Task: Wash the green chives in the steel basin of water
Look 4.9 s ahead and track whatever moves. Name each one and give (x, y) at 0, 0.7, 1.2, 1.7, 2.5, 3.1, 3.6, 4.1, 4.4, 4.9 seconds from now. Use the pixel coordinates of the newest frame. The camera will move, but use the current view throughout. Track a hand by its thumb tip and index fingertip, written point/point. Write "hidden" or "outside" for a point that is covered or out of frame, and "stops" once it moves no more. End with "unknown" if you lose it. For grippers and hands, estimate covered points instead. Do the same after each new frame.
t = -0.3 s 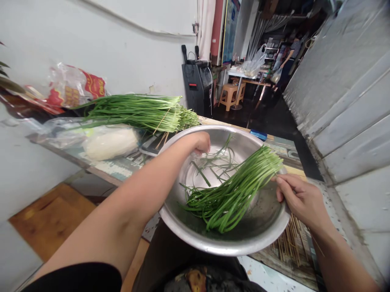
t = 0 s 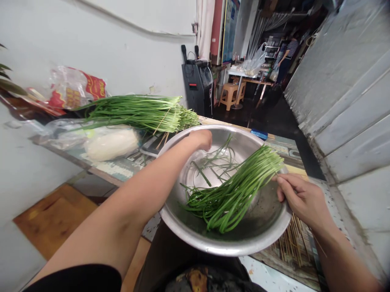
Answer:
left hand: (209, 152)/(211, 151) (213, 144)/(217, 143) (203, 180)/(204, 182) (236, 153)/(238, 149) (254, 149)/(257, 145) (255, 148)/(258, 145) (234, 141)/(240, 139) (272, 149)/(274, 157) (270, 149)/(268, 154) (274, 157)/(250, 166)
right hand: (278, 180)/(275, 189) (279, 181)/(276, 190) (278, 181)/(275, 190) (278, 180)/(274, 190) (280, 181)/(279, 197) (279, 180)/(274, 191) (280, 181)/(276, 194) (282, 180)/(273, 182) (284, 183)/(273, 184) (287, 185)/(279, 191)

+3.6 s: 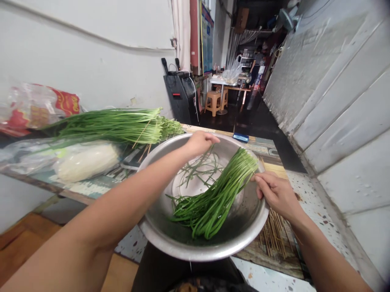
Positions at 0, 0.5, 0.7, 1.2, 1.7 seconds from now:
bunch of green chives on a skewer: (221, 195) (220, 195) (220, 195) (223, 197) (240, 150)
left hand: (215, 146)/(221, 144) (245, 151)/(249, 158) (243, 152)/(244, 155) (246, 159)/(228, 169) (242, 174)/(245, 163)
right hand: (257, 179)/(255, 192) (258, 178)/(252, 181) (259, 181)/(252, 183) (262, 182)/(256, 189) (292, 133)/(277, 138)

